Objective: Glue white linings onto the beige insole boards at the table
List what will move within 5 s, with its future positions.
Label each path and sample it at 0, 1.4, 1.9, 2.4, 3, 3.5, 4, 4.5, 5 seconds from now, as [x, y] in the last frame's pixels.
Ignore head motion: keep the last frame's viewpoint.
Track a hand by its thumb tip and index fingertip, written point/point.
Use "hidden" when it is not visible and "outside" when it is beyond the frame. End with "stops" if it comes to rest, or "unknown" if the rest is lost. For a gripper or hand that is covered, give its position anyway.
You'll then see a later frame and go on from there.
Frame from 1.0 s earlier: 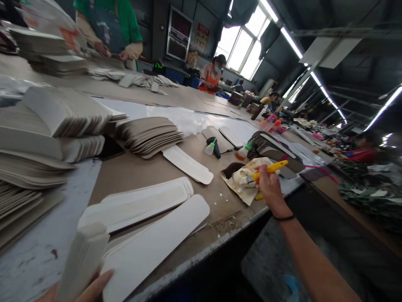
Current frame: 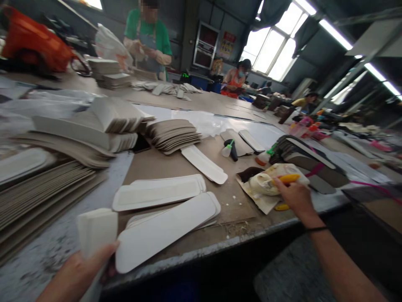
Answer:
yellow-handled glue brush: [283, 180] [190, 215] [216, 210] [199, 230] [216, 218] [221, 209] [215, 217] [134, 254] [197, 219]
bundle of white lining strips: [97, 243] [93, 247] [98, 246] [98, 245] [100, 245] [89, 249] [68, 274] [70, 279] [76, 293]
white lining strip: hidden hidden hidden hidden hidden hidden hidden [108, 253] [183, 267]
left hand: [124, 238]/[113, 265] [116, 243]/[104, 273] [121, 245]/[107, 278] [120, 242]/[109, 276] [119, 243]/[107, 276] [116, 248]/[112, 267] [102, 261]/[104, 279] [110, 279]/[126, 272] [114, 270]/[120, 276]
right hand: [278, 180]/[280, 190] [180, 212]/[185, 215] [209, 206]/[206, 206] [197, 228]/[190, 222] [207, 214]/[203, 213] [213, 206]/[213, 206] [206, 213]/[204, 212] [97, 262]/[119, 264] [175, 227]/[181, 231]

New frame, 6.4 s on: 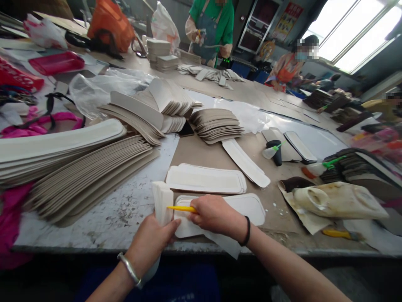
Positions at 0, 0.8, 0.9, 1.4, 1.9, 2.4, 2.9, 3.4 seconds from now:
yellow-handled glue brush: [192, 210] [248, 207] [247, 206] [257, 205] [272, 215] [259, 179] [247, 177] [250, 169]
bundle of white lining strips: [163, 210] [156, 211] [157, 209] [157, 210] [152, 212] [159, 167] [165, 159] hidden
insole board: [221, 214] [221, 214] [221, 214] [221, 214] [215, 218] [211, 177] [208, 176] [205, 174]
white lining strip: [217, 235] [210, 217] [210, 217] [210, 217] [212, 216] [209, 178] [206, 179] [204, 175]
left hand: [184, 218]/[177, 229] [178, 219]/[164, 238] [177, 219]/[163, 238] [178, 218]/[164, 236] [172, 216]/[159, 238] [179, 177]/[169, 186] [182, 171]/[167, 175] unknown
right hand: [190, 217]/[195, 217] [246, 210]/[248, 211] [246, 209]/[249, 212] [256, 206]/[258, 209] [251, 211]/[254, 219] [244, 182]/[251, 190] [236, 182]/[245, 182] [237, 178]/[238, 173]

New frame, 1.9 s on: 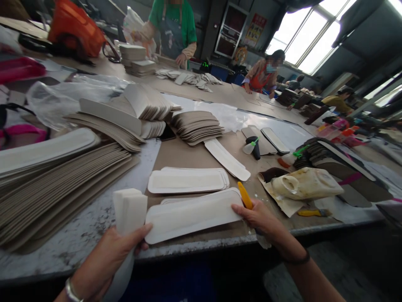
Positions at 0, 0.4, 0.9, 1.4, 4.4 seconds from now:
yellow-handled glue brush: [249, 204] [236, 174] [228, 173] [229, 165] [231, 166]
bundle of white lining strips: [129, 221] [135, 173] [143, 165] hidden [148, 169]
insole board: [194, 215] [189, 177] stops
white lining strip: [194, 215] [189, 178] stops
left hand: [152, 221]/[140, 247] [157, 181]/[148, 191] [162, 174]/[147, 180] unknown
right hand: [231, 204]/[235, 211] [224, 178]/[231, 184] [218, 179]/[227, 178] [218, 175]/[219, 170] [221, 169]/[228, 174]

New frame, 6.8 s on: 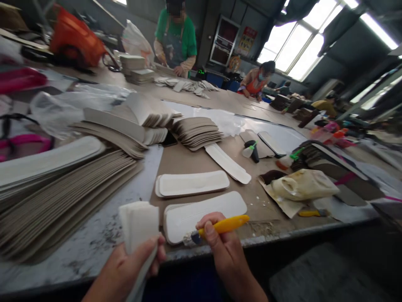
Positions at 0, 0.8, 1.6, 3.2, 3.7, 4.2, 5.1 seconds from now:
yellow-handled glue brush: [215, 229] [196, 235] [193, 211] [234, 197] [251, 194] [251, 204] [251, 205]
bundle of white lining strips: [139, 234] [151, 251] [165, 294] [183, 269] [183, 269] [132, 242] [134, 234]
white lining strip: hidden [178, 232] [199, 238] [198, 220] [202, 218] [205, 216] [199, 218]
left hand: [161, 233]/[163, 247] [180, 249]/[176, 250] [156, 276]/[167, 266] unknown
right hand: [207, 224]/[200, 232] [177, 235]/[182, 245] [187, 221]/[193, 226] [233, 200]/[237, 201] [249, 195]/[250, 198] [244, 200]/[242, 206] [241, 202]/[241, 206]

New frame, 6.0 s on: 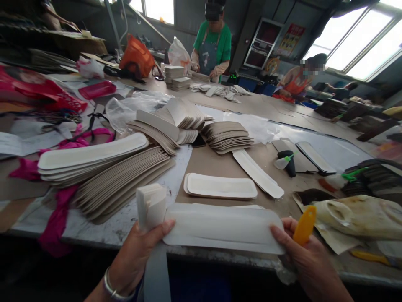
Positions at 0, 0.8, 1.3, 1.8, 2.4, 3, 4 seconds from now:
yellow-handled glue brush: [300, 236] [285, 219] [264, 184] [262, 187] [286, 185] [222, 220] [227, 243]
bundle of white lining strips: [151, 216] [165, 194] [173, 183] [169, 190] [170, 204] [172, 217] [169, 218]
insole board: [223, 228] [213, 218] [219, 188] stops
white lining strip: [223, 228] [214, 218] [220, 187] stops
right hand: [270, 222]/[273, 230] [265, 209]/[269, 221] [254, 182]/[258, 193] [255, 186]/[257, 194] [275, 179]/[269, 190] [216, 212]/[216, 218] [215, 235]/[211, 233]

